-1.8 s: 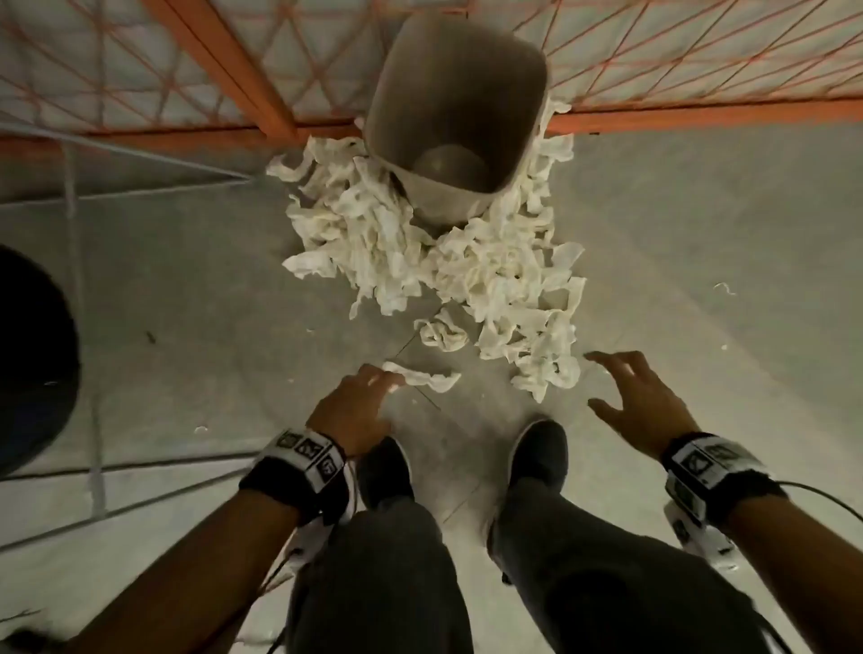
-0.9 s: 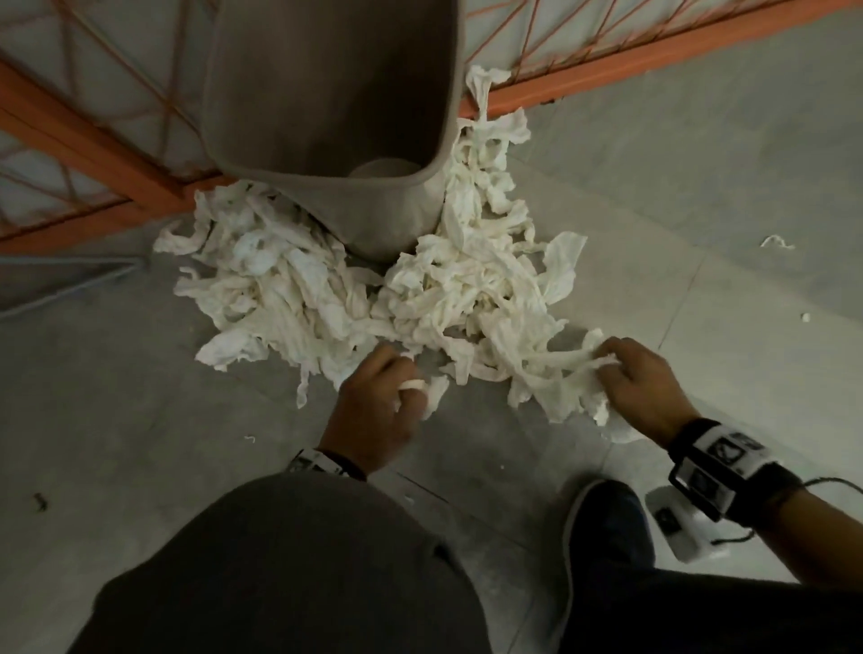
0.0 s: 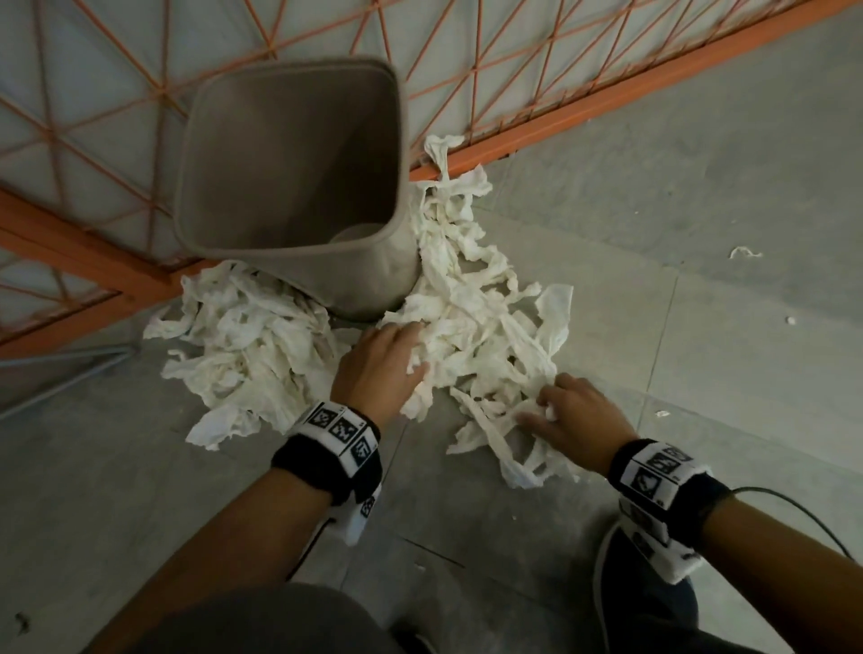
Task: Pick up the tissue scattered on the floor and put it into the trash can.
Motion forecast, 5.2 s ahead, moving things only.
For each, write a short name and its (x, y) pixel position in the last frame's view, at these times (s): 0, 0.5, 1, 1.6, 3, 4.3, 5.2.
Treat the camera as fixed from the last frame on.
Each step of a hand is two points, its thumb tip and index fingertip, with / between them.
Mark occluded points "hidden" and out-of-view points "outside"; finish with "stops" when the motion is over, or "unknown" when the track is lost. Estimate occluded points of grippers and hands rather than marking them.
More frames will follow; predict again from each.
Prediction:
bunch of white tissue strips: (485, 398) (480, 377) (458, 226) (328, 169) (342, 217) stops
bunch of white tissue strips: (456, 324) (456, 324) (456, 324) (456, 324) (463, 343) (415, 362) (394, 354)
left hand: (426, 366)/(419, 334) (360, 346)/(381, 319) (296, 166)/(324, 134) (224, 49)/(285, 55) (422, 328)/(432, 302) (345, 361)/(351, 328) (351, 373)/(380, 324)
right hand: (521, 411)/(536, 407) (574, 369)/(541, 372) (506, 190)/(523, 175) (248, 12)/(229, 18) (527, 349)/(511, 326) (454, 328)/(460, 315) (422, 340)/(416, 347)

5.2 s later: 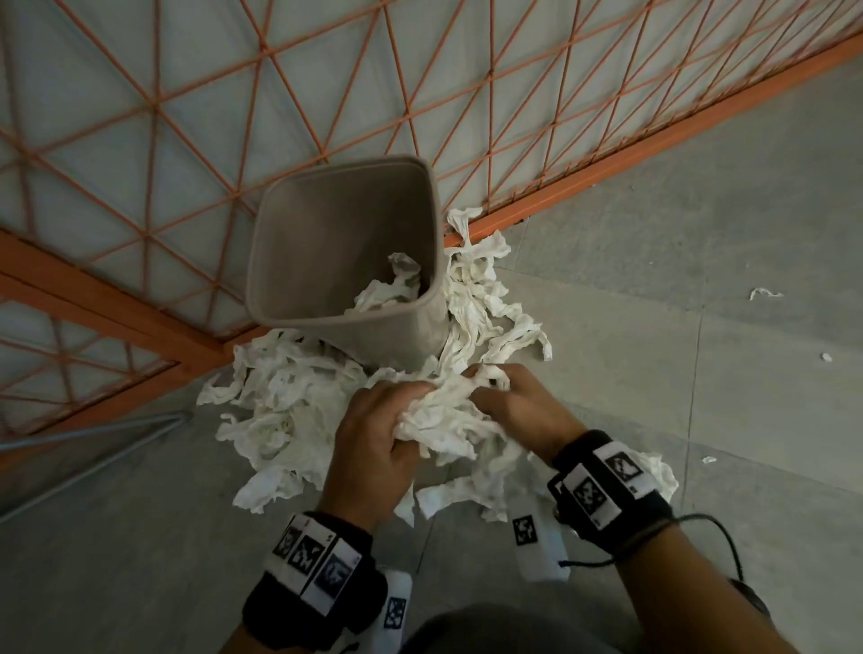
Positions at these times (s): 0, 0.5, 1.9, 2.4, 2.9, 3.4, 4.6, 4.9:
bunch of white tissue strips: (448, 411) (336, 156) (381, 281) stops
bunch of white tissue strips: (485, 324) (485, 324) (485, 324) (526, 331) (524, 368) (505, 394) (504, 506) (456, 485)
left hand: (406, 431)/(431, 385) (312, 159)/(299, 89) (461, 419)/(472, 402) (481, 370)/(504, 347) (482, 396)/(467, 400) (459, 448)/(464, 439) (436, 487)/(438, 454) (447, 478)/(431, 470)
right hand: (470, 398)/(464, 405) (329, 70)/(301, 74) (510, 499)/(520, 514) (603, 492)/(612, 456) (598, 438)/(597, 438) (524, 428)/(513, 402) (539, 469)/(519, 442) (503, 449)/(485, 446)

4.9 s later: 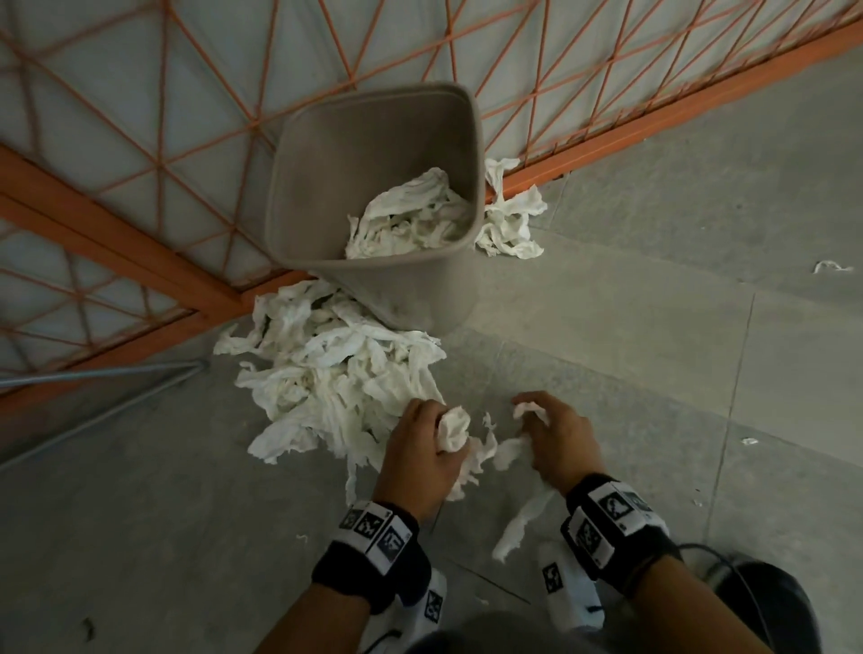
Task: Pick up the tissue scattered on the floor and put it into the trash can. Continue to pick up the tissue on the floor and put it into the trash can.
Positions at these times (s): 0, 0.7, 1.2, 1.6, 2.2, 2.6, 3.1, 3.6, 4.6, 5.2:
bunch of white tissue strips: (479, 445) (365, 124) (408, 220) stops
bunch of white tissue strips: (344, 398) (344, 398) (344, 398) (344, 398) (344, 398) (344, 398) (344, 398) (344, 398) (373, 418) (356, 420)
small clump of white tissue: (510, 216) (510, 216) (510, 216) (510, 216) (510, 216) (518, 204) (531, 251) (526, 297) hidden hidden
left hand: (470, 438)/(453, 429) (295, 23)/(276, 7) (368, 178)/(353, 129) (536, 311)/(552, 301) (566, 260)/(538, 235) (541, 246)/(499, 198) (530, 270)/(518, 256) (531, 300)/(524, 296) (389, 462)/(375, 462) (352, 442)/(331, 446)
right hand: (530, 412)/(510, 408) (398, 9)/outside (407, 87)/(397, 80) (605, 32)/(576, 57) (614, 196)/(574, 169) (544, 227)/(500, 187) (541, 241)/(504, 231) (508, 281)/(504, 299) (429, 389)/(424, 385) (398, 391)/(407, 391)

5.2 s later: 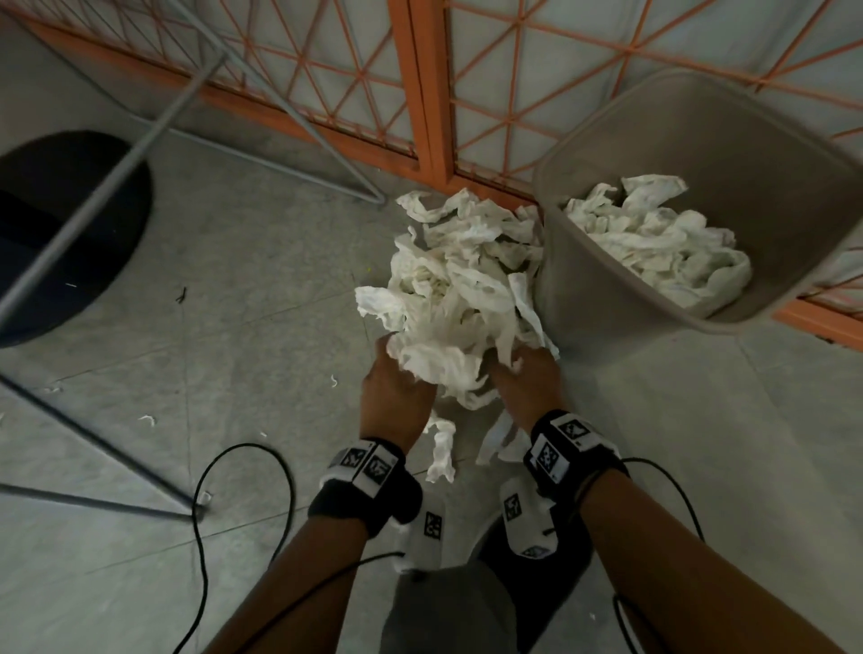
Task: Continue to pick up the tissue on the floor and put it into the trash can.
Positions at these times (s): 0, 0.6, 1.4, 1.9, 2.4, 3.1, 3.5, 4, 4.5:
bunch of white tissue strips: (445, 351) (414, 367) (443, 347) (773, 69) (659, 217) stops
bunch of white tissue strips: (458, 276) (458, 276) (458, 276) (458, 276) (458, 276) (428, 313) (432, 320) (449, 340) (463, 352)
left hand: (428, 363)/(410, 349) (373, 370)/(383, 385) (424, 372)/(428, 359) (752, 28)/outside (618, 110)/(693, 23) (424, 367)/(432, 341) (387, 332)/(399, 315) (423, 365)/(430, 345) (380, 331)/(406, 317)
right hand: (490, 361)/(494, 366) (487, 346)/(504, 367) (501, 391)/(492, 406) outside (800, 51)/(763, 28) (433, 349)/(450, 274) (479, 330)/(482, 338) (478, 367)/(492, 323) (519, 361)/(522, 366)

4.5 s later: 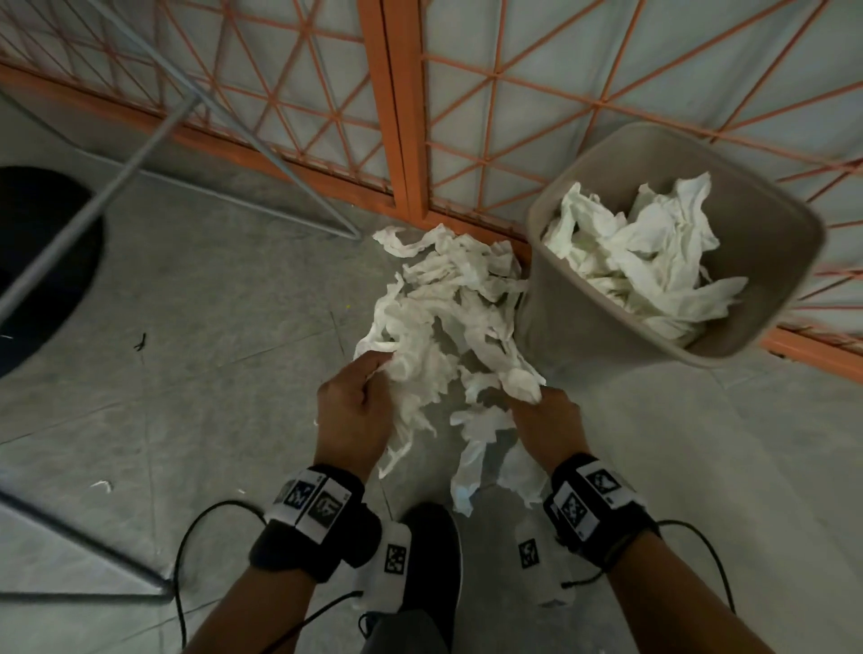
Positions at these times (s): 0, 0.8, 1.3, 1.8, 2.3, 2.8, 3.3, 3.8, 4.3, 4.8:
bunch of white tissue strips: (458, 391) (511, 415) (521, 440) (631, 263) (699, 199) (635, 220) (636, 259) stops
bunch of white tissue strips: (458, 276) (458, 276) (458, 276) (458, 276) (458, 276) (458, 276) (458, 276) (436, 323) (427, 359) (441, 339)
left hand: (374, 376)/(398, 359) (491, 411)/(517, 366) (511, 427)/(501, 418) unknown
right hand: (510, 395)/(513, 399) (528, 450)/(523, 425) (533, 446)/(531, 446) (588, 256)/(626, 215) (698, 222)/(692, 176) (665, 289)/(647, 299) (644, 197)/(590, 203) (417, 379)/(421, 324) (447, 378)/(441, 371) (451, 360)/(452, 321)

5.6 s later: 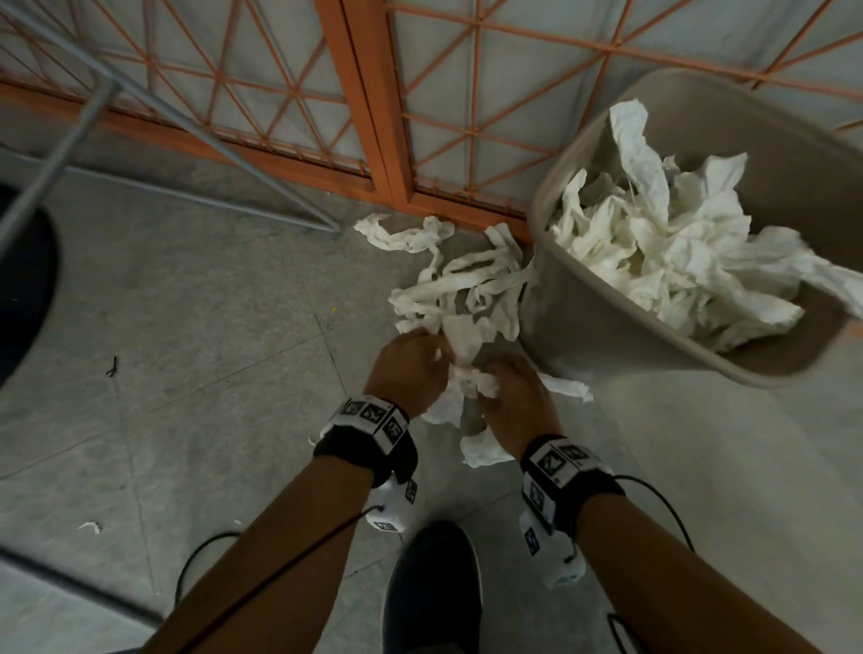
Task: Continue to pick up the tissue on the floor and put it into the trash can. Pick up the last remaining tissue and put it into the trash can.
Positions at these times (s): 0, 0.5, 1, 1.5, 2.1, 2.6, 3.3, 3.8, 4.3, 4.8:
bunch of white tissue strips: (465, 357) (446, 371) (458, 368) (462, 344) (460, 338) (450, 366) outside (727, 250) (698, 228) (708, 252)
twisted white tissue strip: (405, 236) (405, 236) (405, 236) (405, 236) (405, 236) (405, 236) hidden hidden hidden (425, 238)
left hand: (443, 356)/(451, 359) (387, 371)/(407, 341) (441, 351)/(431, 347) (426, 351)/(434, 308) (428, 338)/(427, 305) (402, 358)/(399, 353) outside (686, 267)/(660, 273) (681, 256)/(660, 267) (386, 236)/(411, 231)
right hand: (481, 390)/(481, 369) (455, 400)/(451, 356) (477, 394)/(472, 358) (475, 373)/(490, 339) (472, 358)/(479, 299) (477, 385)/(488, 386) outside (766, 289)/(732, 270) (697, 293)/(680, 285) (513, 352)/(469, 345)

